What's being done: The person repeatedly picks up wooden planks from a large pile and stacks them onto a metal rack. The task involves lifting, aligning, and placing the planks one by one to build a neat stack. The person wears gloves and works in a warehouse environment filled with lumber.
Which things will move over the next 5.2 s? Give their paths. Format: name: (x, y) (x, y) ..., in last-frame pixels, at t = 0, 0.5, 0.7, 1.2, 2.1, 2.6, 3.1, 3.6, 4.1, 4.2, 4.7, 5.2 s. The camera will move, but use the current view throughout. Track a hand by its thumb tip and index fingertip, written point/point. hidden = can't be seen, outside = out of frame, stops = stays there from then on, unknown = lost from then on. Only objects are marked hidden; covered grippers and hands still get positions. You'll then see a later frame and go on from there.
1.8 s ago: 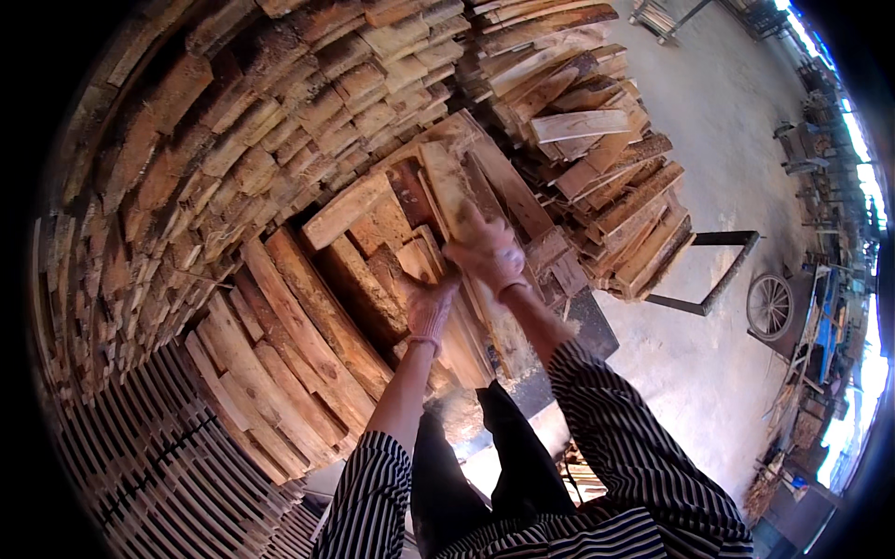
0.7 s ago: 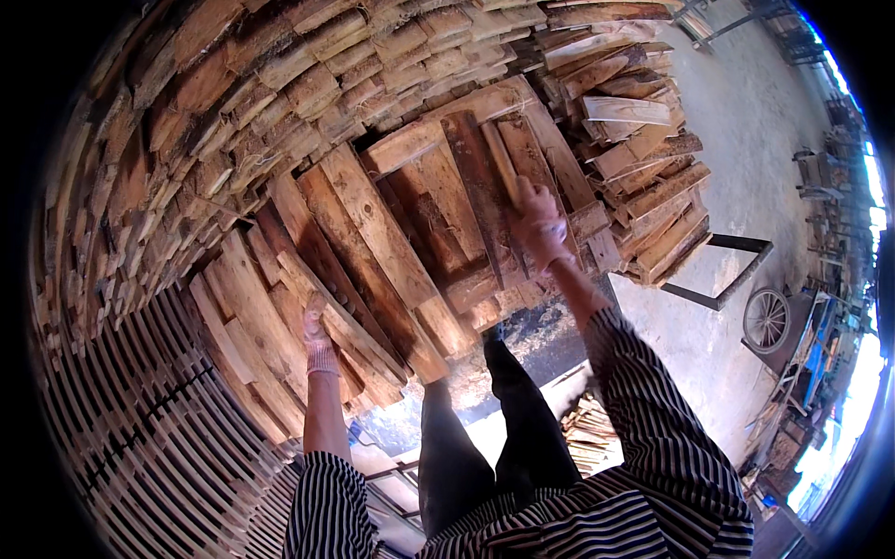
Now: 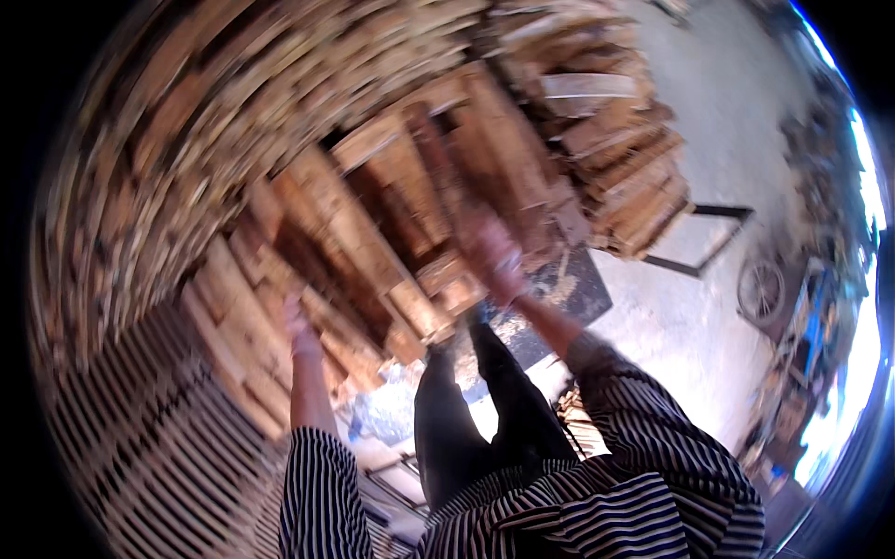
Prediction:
dark reddish bark plank: (445, 182) (445, 182) (445, 182) (445, 182) (445, 182) (445, 182) (445, 182) (445, 182) (445, 182) (445, 182) (383, 241) (389, 244)
bunch of short curved pale planks: (322, 310) (303, 331) stops
bunch of long bark-edged planks: hidden hidden hidden (636, 162) (651, 160) (644, 210) (557, 231) (392, 321) (352, 313) (351, 316) (346, 320) (350, 314)
long orange-brown plank: hidden hidden hidden hidden hidden hidden hidden (414, 304) (380, 231) (377, 237) (377, 237) hidden
left hand: (290, 306)/(296, 288) (308, 284)/(270, 276) (415, 250)/(375, 220) (590, 176)/(568, 183) (637, 207)/(627, 208) (641, 284)/(609, 264) (554, 220)/(558, 217) (366, 318)/(375, 303) (346, 317)/(355, 303) (347, 317)/(356, 303) (349, 318)/(350, 315) (342, 319)/(346, 306)
right hand: (452, 250)/(458, 225) (553, 308)/(564, 295) (583, 288)/(589, 284) (621, 182)/(632, 194) (651, 183)/(647, 188) (634, 233)/(617, 230) (579, 302)/(574, 241) (422, 354)/(415, 294) (396, 243)/(385, 215) (403, 234)/(393, 202) (398, 263)/(396, 226) (506, 166)/(525, 126)

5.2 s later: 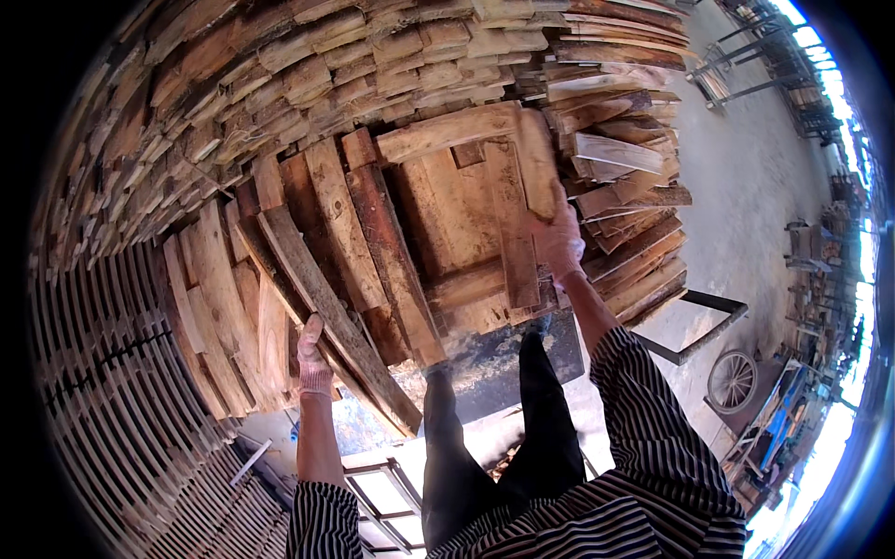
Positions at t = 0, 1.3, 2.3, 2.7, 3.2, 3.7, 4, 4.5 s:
short tapered plank: (536, 165) (397, 170) (393, 192) stops
bunch of long bark-edged planks: (327, 319) (352, 319) (424, 317) (485, 296) (443, 235) (449, 221) (444, 242) (443, 233)
left hand: (317, 321)/(325, 309) (342, 302)/(368, 294) (381, 284)/(425, 276) (430, 294)/(473, 280) (457, 349)/(478, 334) (444, 325)/(471, 312) (438, 333)/(460, 322) (303, 286)/(273, 280)
right hand: (526, 216)/(556, 182) (410, 229)/(432, 183) (422, 277)/(446, 226) (450, 285)/(464, 218) (415, 208)/(429, 170) (426, 227)/(441, 180) (456, 299)/(457, 254) (445, 305)/(445, 263)

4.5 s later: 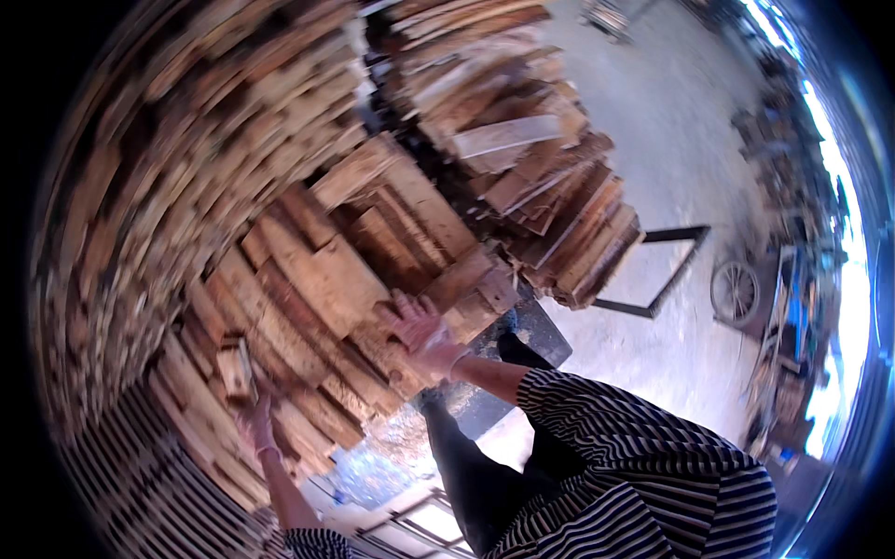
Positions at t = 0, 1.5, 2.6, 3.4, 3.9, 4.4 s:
bunch of short curved pale planks: (240, 384) (240, 384) (240, 384) (258, 384) (338, 274) hidden
long smooth tan plank: hidden (603, 243) (383, 253) stops
long narrow brown plank: hidden (590, 244) (354, 374) (243, 391) (357, 370) (389, 338)
left hand: (269, 363)/(244, 364) (571, 284)/(576, 299) (342, 363)/(351, 357) (262, 394)/(243, 389) (331, 340)/(337, 328) (332, 307)/(358, 292)
right hand: (394, 346)/(383, 307) (606, 239)/(592, 237) (380, 311)/(383, 264) (316, 419)/(306, 381) (382, 350)/(382, 297) (378, 314)/(381, 269)

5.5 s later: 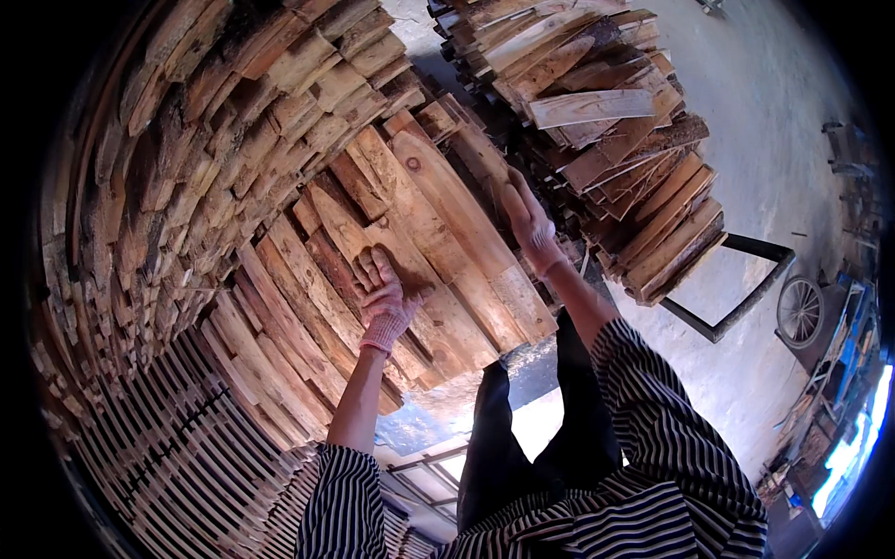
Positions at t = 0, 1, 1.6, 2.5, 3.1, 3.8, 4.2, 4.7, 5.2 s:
pair of straight light planks: hidden (687, 268) (687, 268) (693, 263) (707, 251) (673, 295) (604, 280) (502, 197) (498, 207)
left hand: (426, 288)/(374, 246) (491, 162)/(446, 123) (628, 263)/(616, 265) (638, 267)/(625, 273) (638, 267)/(624, 260) (664, 302)/(655, 293) (612, 224)/(615, 235) (494, 259)/(426, 224) (499, 270)/(428, 232)
right hand: (506, 193)/(509, 173) (543, 309)/(550, 300) (661, 277)/(668, 283) (679, 276)/(674, 287) (706, 274)/(697, 262) (669, 311)/(675, 295) (600, 340)/(617, 285) (511, 232)/(505, 191) (505, 117)/(531, 99)

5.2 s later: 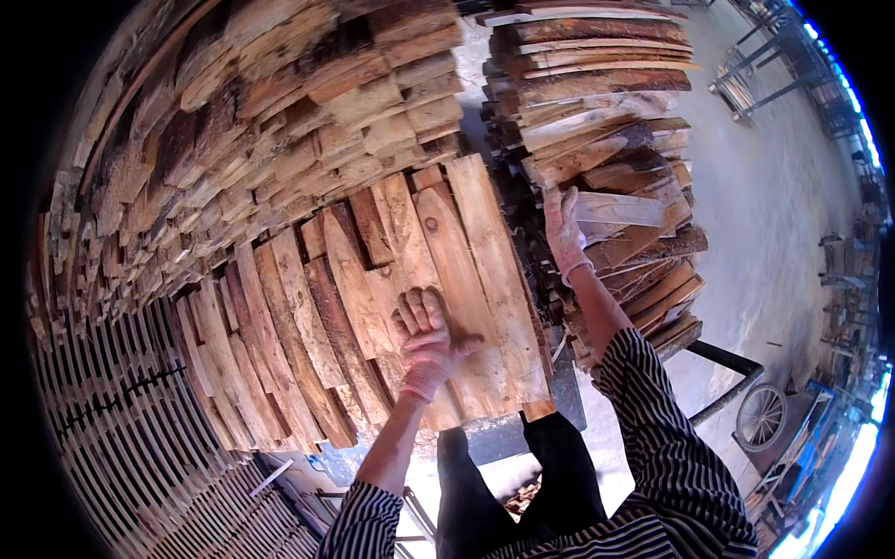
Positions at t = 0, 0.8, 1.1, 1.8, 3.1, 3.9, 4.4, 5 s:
pair of straight light planks: (499, 279) (499, 279) (504, 294) (502, 261) stops
thick bunch of brown planks: hidden (665, 360) (665, 360) (666, 355) (666, 415) (589, 347) (629, 362) (507, 495)
pale knotted plank: hidden hidden hidden hidden hidden (660, 329) (724, 351) outside
left hand: (483, 342)/(427, 290) (534, 308)/(527, 258) (532, 281)/(524, 261) (519, 283)/(503, 262) (600, 385)/(598, 374) (521, 437)/(534, 403) (573, 416)/(572, 387) (500, 518)/(540, 451)
right hand: (529, 200)/(556, 187) (587, 413)/(571, 413) (545, 373)/(538, 376) (635, 356)/(643, 378) (576, 458)/(593, 425) (594, 357)/(598, 359) (683, 385)/(677, 375) (505, 548)/(547, 548)

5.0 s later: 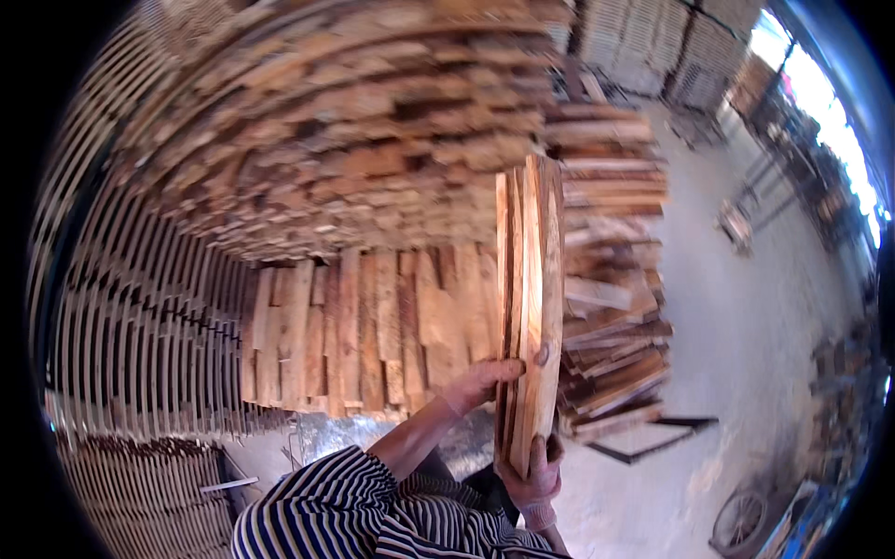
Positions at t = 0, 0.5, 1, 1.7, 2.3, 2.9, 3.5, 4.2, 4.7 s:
thick bunch of brown planks: (524, 319) (334, 296) (359, 332) hidden hidden hidden hidden hidden hidden
pale knotted plank: (548, 319) (344, 287) (316, 348) (301, 388) (297, 381) (298, 384) (333, 379) stops
flat reddish-brown plank: hidden hidden hidden (462, 364) (453, 390) (452, 387) (457, 376) stops
bunch of wide brown planks: hidden hidden hidden hidden hidden (614, 416) (614, 416) (631, 409) (638, 424)
left hand: (516, 362)/(533, 359) (359, 353)/(369, 337) (366, 370)/(371, 346) (313, 417)/(299, 388) (299, 390)/(298, 369) (292, 397)/(291, 372) (419, 449)/(418, 433) (505, 447)/(497, 435) (595, 401)/(612, 420)
right hand: (500, 465)/(535, 440) (371, 375)/(405, 318) (373, 386)/(393, 339) (480, 381)/(469, 341) (461, 383)/(452, 367) (460, 375)/(455, 366) (525, 400)/(545, 403) (604, 412)/(597, 414) (637, 464)/(616, 465)

